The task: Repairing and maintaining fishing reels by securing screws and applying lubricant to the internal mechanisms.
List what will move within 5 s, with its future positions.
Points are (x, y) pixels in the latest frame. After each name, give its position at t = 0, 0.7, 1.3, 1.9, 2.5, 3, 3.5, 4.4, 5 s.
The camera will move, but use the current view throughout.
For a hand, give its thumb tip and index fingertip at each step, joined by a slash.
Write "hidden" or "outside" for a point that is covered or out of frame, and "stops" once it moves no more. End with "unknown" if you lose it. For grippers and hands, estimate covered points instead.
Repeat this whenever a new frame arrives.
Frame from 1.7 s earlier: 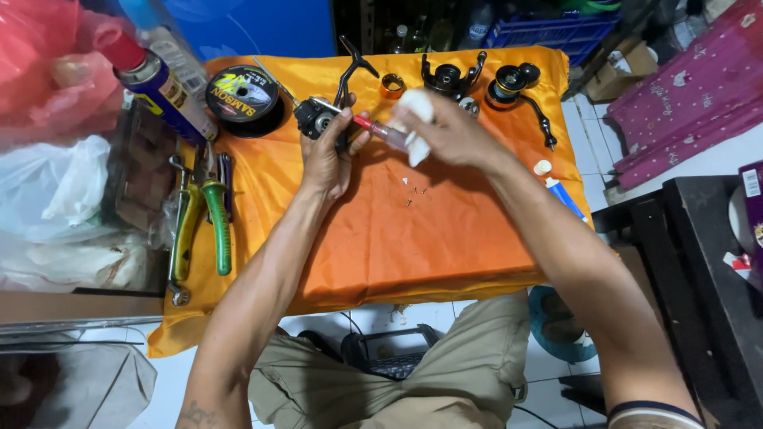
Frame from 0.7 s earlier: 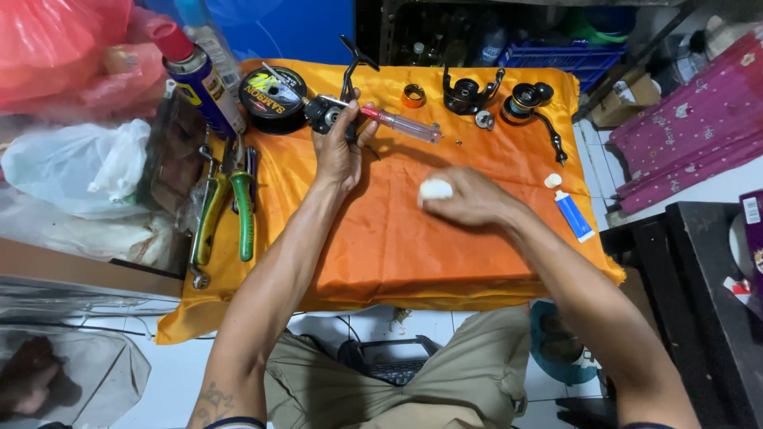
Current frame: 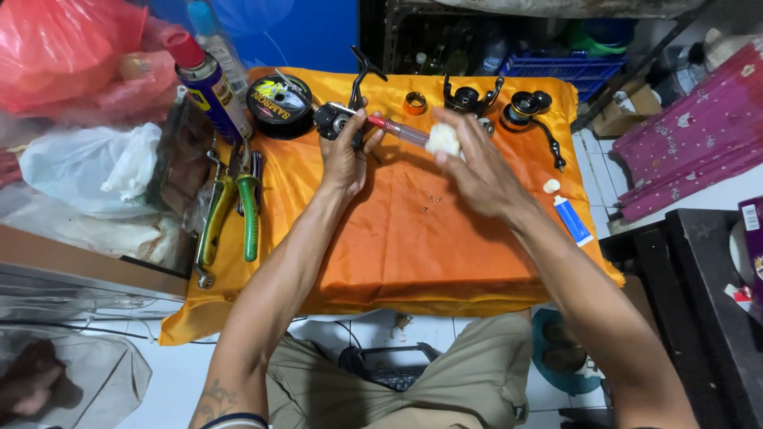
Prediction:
black fishing reel body: (337, 122) (339, 124) (340, 124) (345, 124) (360, 124) (369, 130) (372, 132) stops
red-handled screwdriver: (381, 123) (378, 121) (380, 124) (384, 123) (416, 147) (426, 145) (428, 147) (429, 151) (433, 143)
white tissue wad: (442, 141) (401, 138) (401, 138) (409, 137) (446, 154) (458, 155) (458, 158) (450, 166) (455, 156)
left hand: (365, 111)/(355, 107) (365, 112)/(349, 107) (368, 115)/(359, 109) (374, 118)/(353, 109) (335, 108)/(370, 98) (351, 107)/(387, 111) (353, 108)/(388, 112) (345, 110)/(390, 115) (350, 113)/(396, 124)
right hand: (431, 160)/(427, 120) (397, 151)/(389, 119) (399, 143)/(389, 112) (402, 142)/(406, 129) (428, 159)/(429, 139) (442, 161)/(437, 138) (442, 163)/(439, 140) (442, 165)/(448, 147) (464, 149)/(448, 131)

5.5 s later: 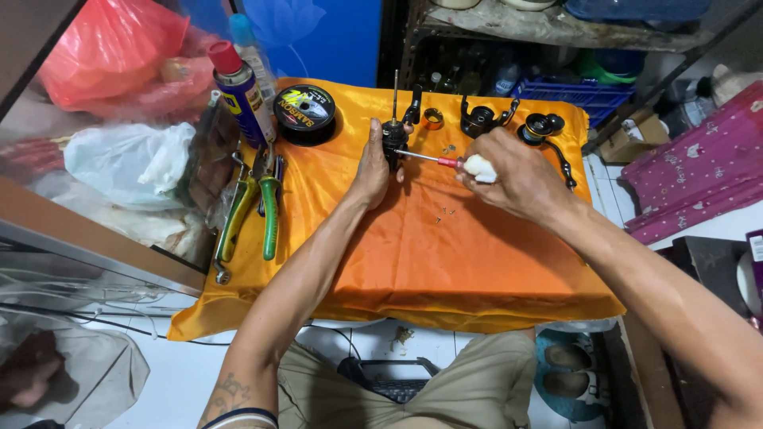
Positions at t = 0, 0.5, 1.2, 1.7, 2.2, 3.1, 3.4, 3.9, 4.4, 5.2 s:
right hand: (465, 185)/(471, 160) (461, 176)/(470, 172) (461, 188)/(471, 167) (467, 163)/(465, 155) (459, 192)/(472, 173) (462, 188)/(465, 173) (458, 195)/(467, 170) (456, 190)/(465, 182) (460, 189)/(462, 182) (456, 198)/(467, 176)

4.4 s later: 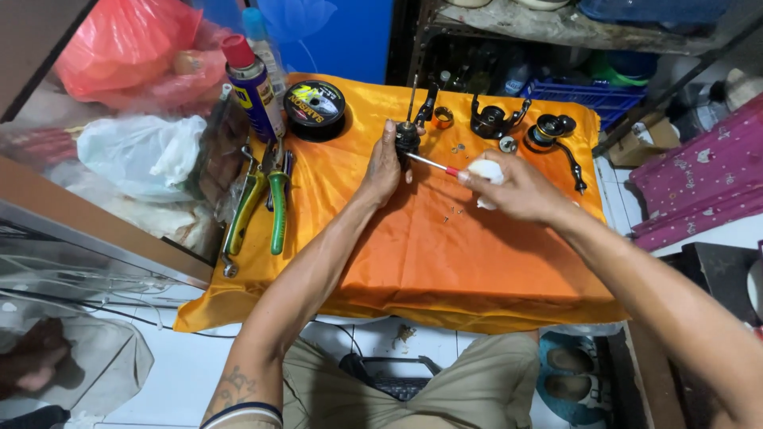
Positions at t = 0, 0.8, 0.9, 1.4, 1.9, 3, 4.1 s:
right hand: (468, 188)/(470, 182) (463, 197)/(475, 176) (472, 191)/(472, 165) (464, 195)/(474, 176) (462, 177)/(469, 181) (465, 184)/(472, 184) (467, 186)/(473, 170)

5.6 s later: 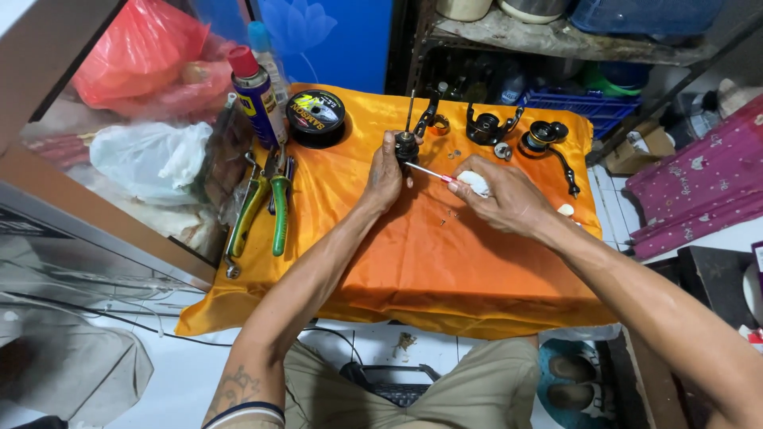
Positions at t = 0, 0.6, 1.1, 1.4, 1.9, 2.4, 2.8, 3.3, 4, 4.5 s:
black fishing reel body: (407, 148) (378, 140) (377, 143) (375, 143) (379, 144) (382, 145) (387, 147) (393, 149) (399, 155) (393, 151)
red-handled screwdriver: (448, 180) (491, 174) (458, 200) (447, 209) (467, 193) (450, 207) (444, 211) (441, 215) (482, 180) (438, 145)
white tissue wad: (473, 182) (514, 178) (478, 202) (468, 211) (487, 199) (470, 210) (465, 213) (461, 218) (500, 192) (457, 156)
left hand: (383, 133)/(419, 142) (338, 123)/(387, 123) (336, 122)/(388, 124) (333, 120)/(386, 122) (338, 121)/(391, 125) (343, 120)/(395, 127) (350, 120)/(401, 130) (355, 118)/(408, 132) (359, 120)/(419, 140) (350, 122)/(409, 132)
right hand: (459, 188)/(458, 182) (483, 192)/(491, 175) (454, 214)/(460, 198) (453, 223)/(454, 206) (467, 211)/(471, 193) (457, 220)/(457, 204) (454, 222)/(452, 205) (451, 222)/(450, 213) (464, 195)/(479, 177) (418, 165)/(434, 143)

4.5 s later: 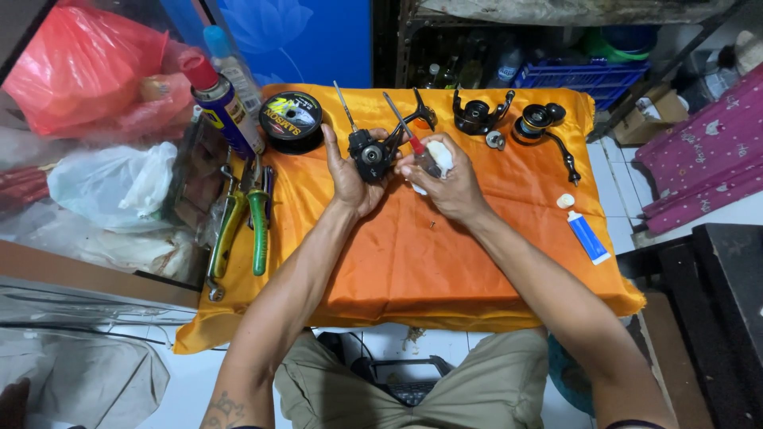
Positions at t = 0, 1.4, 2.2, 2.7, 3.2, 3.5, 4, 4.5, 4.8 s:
black fishing reel body: (371, 155) (376, 158) (371, 157) (359, 150) (356, 147) (353, 146) (360, 148) (371, 135) (368, 130)
red-handled screwdriver: (417, 145) (400, 149) (402, 147) (410, 161) (398, 192) (395, 192) (404, 130) (417, 122) (424, 122)
white tissue wad: (439, 156) (424, 161) (424, 157) (435, 161) (418, 188) (416, 188) (426, 138) (436, 135) (443, 136)
left hand: (320, 128)/(387, 133) (327, 125)/(395, 127) (319, 125)/(390, 125) (308, 126)/(371, 124) (302, 125)/(367, 122) (300, 124)/(364, 120) (307, 125)/(372, 124) (311, 126)/(381, 115) (310, 125)/(377, 114)
right hand: (397, 170)/(414, 144) (396, 162)/(407, 146) (391, 163)/(406, 145) (413, 181)/(417, 163) (402, 206)/(401, 190) (401, 205)/(400, 190) (387, 150)/(400, 131) (398, 145)/(412, 125) (402, 146)/(418, 127)

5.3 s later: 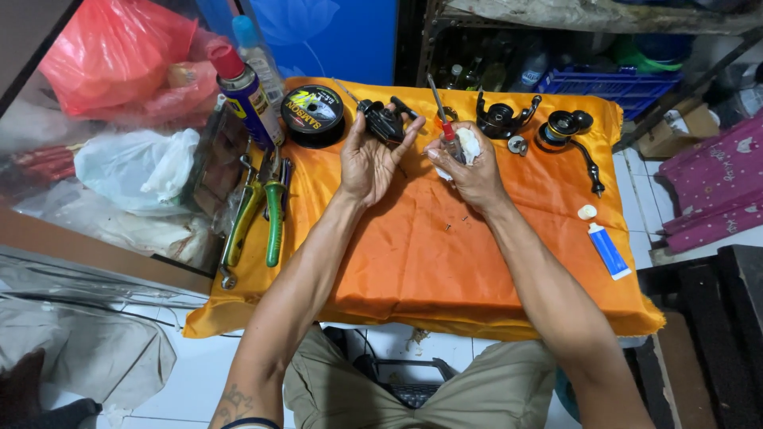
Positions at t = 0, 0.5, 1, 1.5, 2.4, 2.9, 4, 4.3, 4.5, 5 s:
black fishing reel body: (383, 123) (369, 121) (367, 130) (373, 136) (389, 145) (409, 161) (412, 169) stops
red-handled screwdriver: (448, 131) (414, 185) (407, 198) (427, 155) (443, 169) (435, 134) (414, 113) stops
white tissue wad: (469, 144) (434, 179) (429, 189) (459, 161) (473, 175) (470, 143) (445, 121) (448, 121) stops
left hand: (360, 114)/(398, 104) (343, 113)/(385, 100) (337, 127)/(378, 106) (340, 123)/(384, 109) (365, 123)/(412, 122) (403, 152)/(430, 148) (408, 163)/(434, 153) (408, 165)/(432, 157) (404, 159)/(431, 149) (406, 165)/(434, 153)
right hand: (427, 152)/(443, 135) (409, 207)/(409, 190) (412, 219)/(409, 203) (436, 169)/(432, 156) (455, 187)/(458, 176) (427, 163)/(442, 147) (405, 146)/(417, 132) (403, 147)/(417, 129) (402, 147)/(416, 128) (405, 146)/(425, 122)

